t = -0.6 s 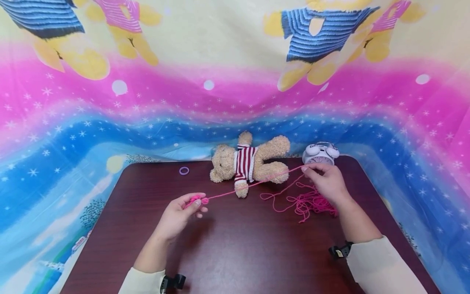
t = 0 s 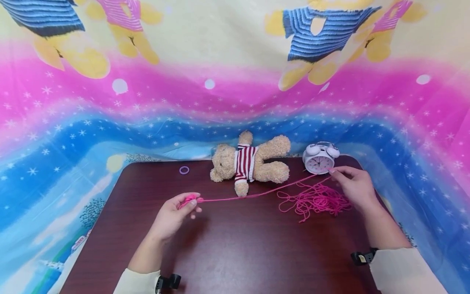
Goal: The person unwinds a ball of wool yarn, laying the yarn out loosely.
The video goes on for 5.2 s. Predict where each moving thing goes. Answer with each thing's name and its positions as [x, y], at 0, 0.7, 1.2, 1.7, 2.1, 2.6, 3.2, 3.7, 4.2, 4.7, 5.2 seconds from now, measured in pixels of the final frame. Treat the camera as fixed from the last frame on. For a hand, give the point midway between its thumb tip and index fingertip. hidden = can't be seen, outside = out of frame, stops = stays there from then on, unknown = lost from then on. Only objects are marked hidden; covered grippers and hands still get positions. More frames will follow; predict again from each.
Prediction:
pink wool yarn: [317, 200] [319, 201] [320, 200] [320, 202] [320, 202] [318, 202] [315, 203] [306, 206] [327, 200] [323, 201] [322, 200]
left hand: [195, 198] [188, 198] [179, 199] [178, 200] [182, 199] [185, 199] [190, 198] [191, 198] [196, 199] [203, 198] [209, 200]
right hand: [327, 170] [356, 175] [369, 175] [363, 176] [342, 181] [323, 188] [310, 186] [288, 186] [268, 192] [249, 196] [231, 200]

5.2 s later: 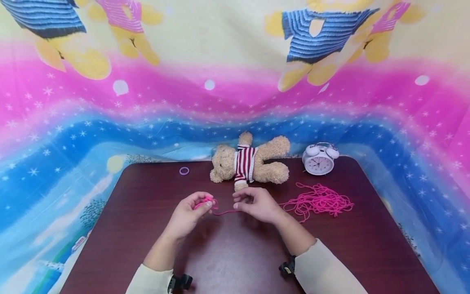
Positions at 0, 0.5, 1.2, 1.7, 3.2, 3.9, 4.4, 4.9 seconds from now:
left hand: [209, 200] [214, 204] [215, 203] [213, 202] [197, 202] [194, 203] [189, 203] [182, 202]
right hand: [230, 201] [219, 206] [219, 203] [230, 196] [281, 178] [307, 172] [327, 171] [345, 172]

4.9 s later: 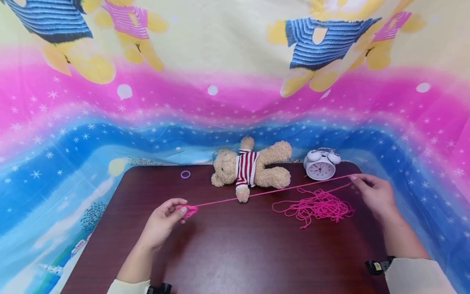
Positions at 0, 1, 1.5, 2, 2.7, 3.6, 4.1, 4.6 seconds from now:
pink wool yarn: [319, 207] [320, 207] [320, 207] [320, 207] [317, 207] [307, 210] [332, 204] [327, 205]
left hand: [184, 206] [165, 206] [158, 205] [164, 204] [175, 204] [185, 203] [190, 202] [196, 203]
right hand: [347, 177] [368, 178] [368, 178] [346, 182] [318, 189] [296, 192] [280, 197] [262, 200]

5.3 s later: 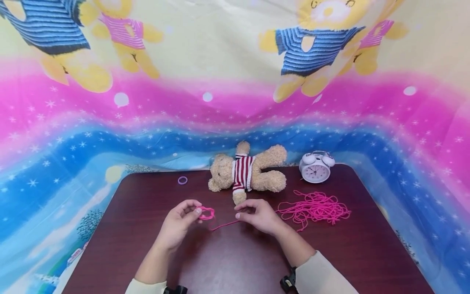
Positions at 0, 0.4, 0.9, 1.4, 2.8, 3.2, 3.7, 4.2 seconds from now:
pink wool yarn: [318, 208] [318, 209] [317, 208] [317, 209] [323, 207] [321, 209] [307, 209] [311, 207]
left hand: [198, 208] [203, 209] [205, 208] [201, 208] [188, 208] [185, 208] [177, 208] [170, 209]
right hand: [232, 213] [222, 218] [217, 220] [225, 213] [267, 197] [281, 193] [302, 190] [321, 188]

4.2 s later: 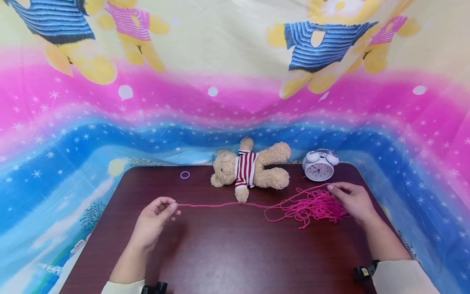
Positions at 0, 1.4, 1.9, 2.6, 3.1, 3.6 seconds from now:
left hand: [173, 204] [195, 207] [226, 206] [261, 205] [277, 213] [283, 215]
right hand: [324, 186] [366, 190] [358, 190] [321, 195] [306, 202] [296, 209]

